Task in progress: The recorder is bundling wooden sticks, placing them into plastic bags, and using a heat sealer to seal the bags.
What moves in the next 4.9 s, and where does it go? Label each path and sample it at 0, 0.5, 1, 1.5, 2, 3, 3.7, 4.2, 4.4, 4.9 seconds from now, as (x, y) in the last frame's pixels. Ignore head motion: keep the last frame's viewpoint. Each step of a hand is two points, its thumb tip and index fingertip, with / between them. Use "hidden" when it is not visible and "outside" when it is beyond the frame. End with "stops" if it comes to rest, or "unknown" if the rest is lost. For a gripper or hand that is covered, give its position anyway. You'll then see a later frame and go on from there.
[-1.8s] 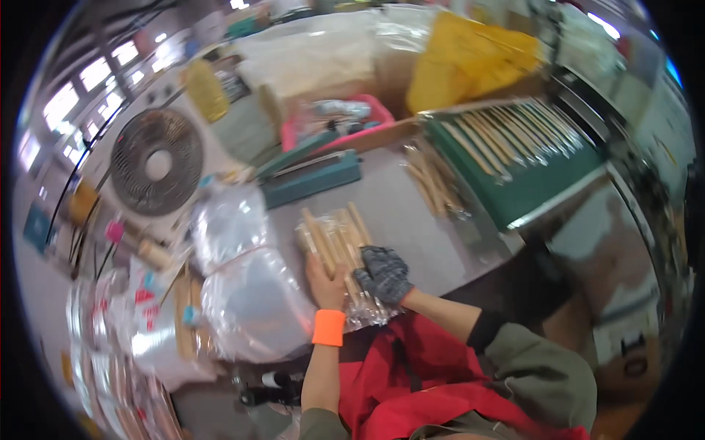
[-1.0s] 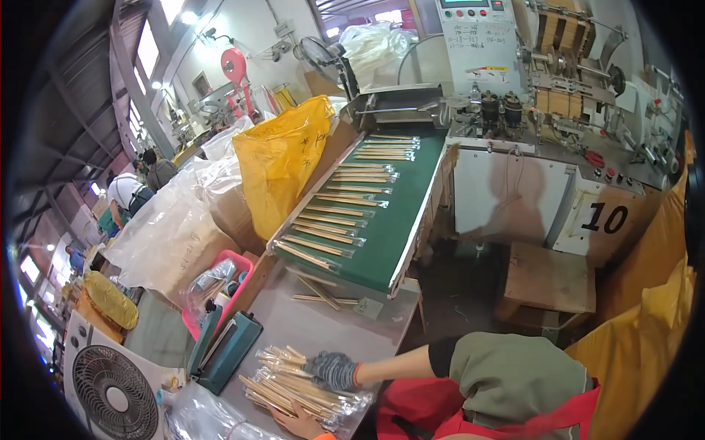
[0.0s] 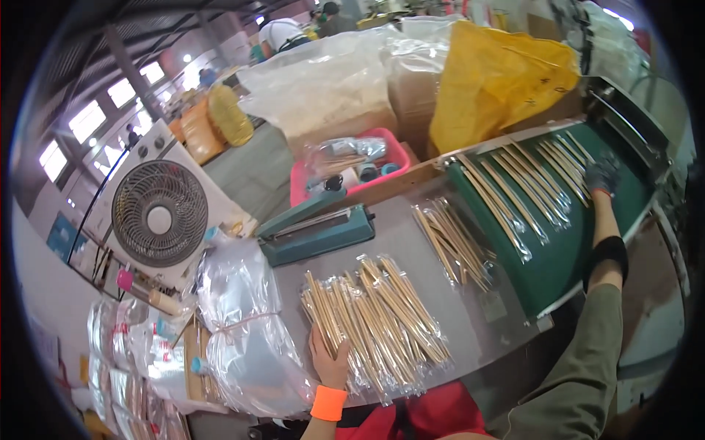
bundle of wrapped wooden chopsticks: (372, 324) (378, 317) (393, 320) (371, 425) outside outside (391, 422) (389, 424) (379, 425) (314, 394)
small clear plastic bag: hidden hidden hidden hidden hidden (320, 356) (388, 384) (379, 408) (368, 399) (306, 378)
left hand: (345, 341)/(316, 325) (351, 332)/(322, 317) (330, 329)/(321, 321) (367, 421)/(339, 394) (391, 432)/(379, 401) (349, 372)/(350, 370) (358, 438)/(348, 432) outside outside (241, 375)/(235, 375)
right hand: (591, 159)/(602, 151) (489, 196)/(492, 185) (392, 254)/(406, 235) (381, 417)/(393, 382) (380, 418)/(368, 382) (364, 419)/(352, 408) outside/(416, 406) (432, 430)/(423, 426) (414, 438)/(404, 436) (400, 324)/(385, 326)

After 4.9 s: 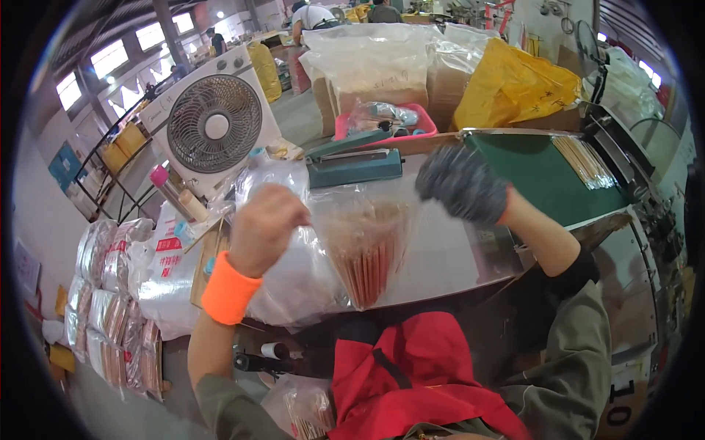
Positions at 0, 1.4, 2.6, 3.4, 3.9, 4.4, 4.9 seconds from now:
bundle of wrapped wooden chopsticks: (366, 251) (363, 206) outside outside hidden hidden hidden
small clear plastic bag: (363, 233) (364, 203) outside hidden hidden hidden hidden
large plastic sack with red print: (300, 407) hidden (307, 431) outside outside outside outside
black and yellow handheld bag stitcher: (264, 361) (264, 361) (264, 361) (264, 361) (264, 361) (259, 376) outside
left hand: (304, 227)/(302, 223) (342, 191)/(335, 191) outside outside outside outside outside
right hand: (437, 201)/(427, 200) (387, 146)/(386, 139) (314, 430)/(296, 437) (218, 387)/(215, 390) (242, 418)/(240, 418) (262, 374)/(262, 372) outside/(209, 436)

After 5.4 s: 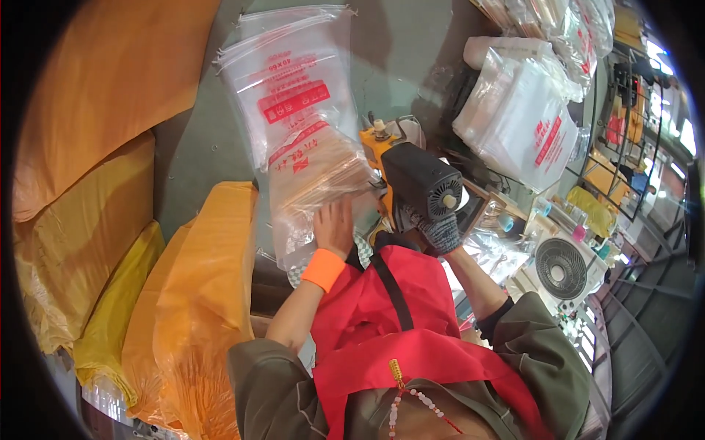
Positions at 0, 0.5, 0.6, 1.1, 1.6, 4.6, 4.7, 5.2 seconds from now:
large plastic sack with red print: (317, 181) (291, 197) (285, 195) (263, 204) (248, 183) (309, 171) (328, 157) (591, 136)
black and yellow handheld bag stitcher: (413, 181) (373, 186) (364, 185) (321, 198) (274, 215) (409, 158) stops
left hand: (348, 217)/(348, 196) (332, 228)/(333, 219) (312, 234)/(310, 225) (279, 258)/(278, 254) (262, 257)/(261, 250) (264, 221)/(251, 221) (296, 196)/(280, 198) (632, 127)/(630, 135)
right hand: (406, 216)/(414, 192) (376, 214)/(377, 207) (365, 214)/(367, 207) (323, 224)/(325, 219) (281, 241)/(284, 233) (357, 206)/(366, 185) (371, 159)/(367, 162) (584, 162)/(577, 158)

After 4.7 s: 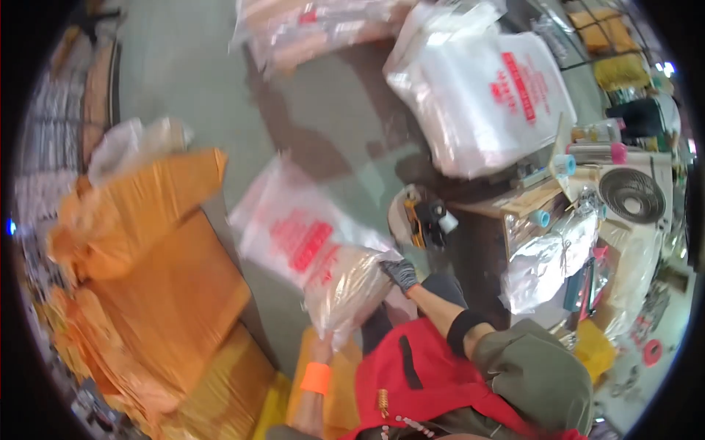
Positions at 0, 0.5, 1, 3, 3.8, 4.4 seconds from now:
large plastic sack with red print: (347, 286) (479, 127) hidden hidden hidden hidden
left hand: (333, 333)/(328, 336) (422, 132)/(413, 182) unknown
right hand: (383, 261)/(385, 263) (542, 113)/(535, 114) unknown

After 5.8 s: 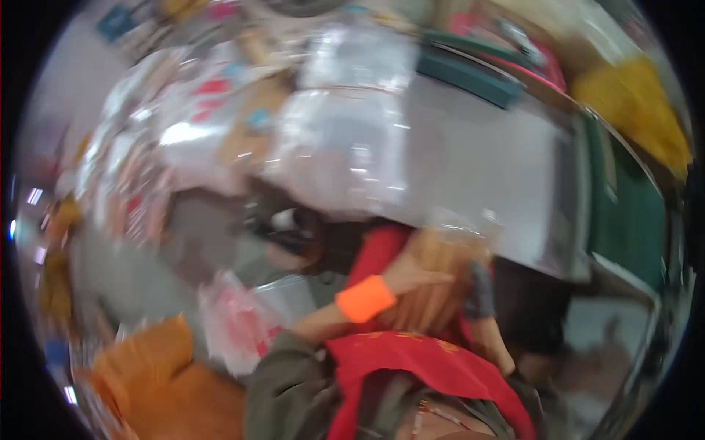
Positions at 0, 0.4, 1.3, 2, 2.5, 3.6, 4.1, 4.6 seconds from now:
bundle of wrapped wooden chopsticks: (435, 280) (447, 287) (446, 286) (452, 286) (444, 288) (441, 283) (417, 274) (478, 175)
small clear plastic bag: hidden hidden (374, 143) (419, 155) (413, 153) (468, 227) (425, 244) (480, 176)
left hand: (450, 280)/(441, 233) (472, 279)/(455, 244) (403, 184)/(402, 174) (459, 216)/(459, 203) (445, 185)/(439, 179) (393, 281)/(395, 275) (385, 280)/(390, 278) (446, 165)/(449, 151)
right hand: (473, 267)/(468, 261) (478, 257)/(475, 211) (473, 247)/(464, 237) (485, 246)/(476, 234) (481, 247)/(473, 237) (440, 326)/(466, 288) (451, 297)/(453, 289) (535, 191)/(539, 183)

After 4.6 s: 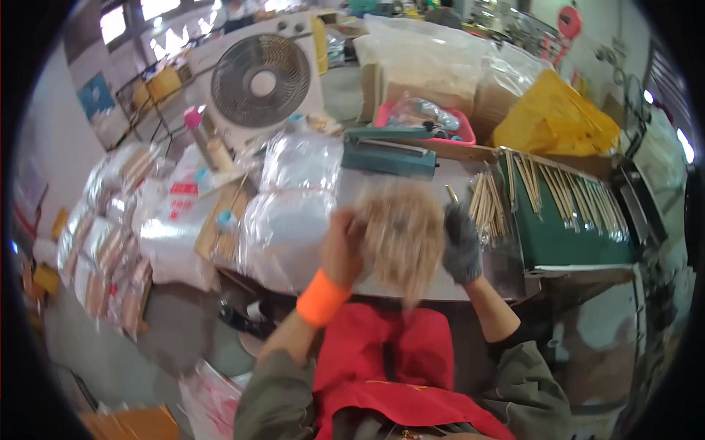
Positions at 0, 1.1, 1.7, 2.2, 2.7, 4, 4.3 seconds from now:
teal heat sealer: (389, 154) (389, 154) (386, 151) (390, 154) (406, 137) (394, 150) (394, 150)
bundle of wrapped wooden chopsticks: (401, 240) (402, 235) (388, 230) (389, 197) (384, 236) stops
small clear plastic bag: (401, 240) (408, 219) (391, 219) (389, 193) (384, 236) stops
large plastic sack with red print: hidden hidden hidden hidden (246, 414) (264, 399) (274, 383)
left hand: (361, 236)/(361, 224) (385, 188)/(377, 178) (399, 192)/(400, 196) (360, 198)/(356, 191) (295, 409)/(298, 410) (282, 420)/(294, 411) (299, 399)/(304, 405)
right hand: (436, 233)/(437, 225) (437, 189)/(435, 158) (432, 125)/(434, 121) (427, 146)/(427, 139) (431, 141)/(428, 143) (294, 409)/(291, 404) (314, 420)/(313, 414)

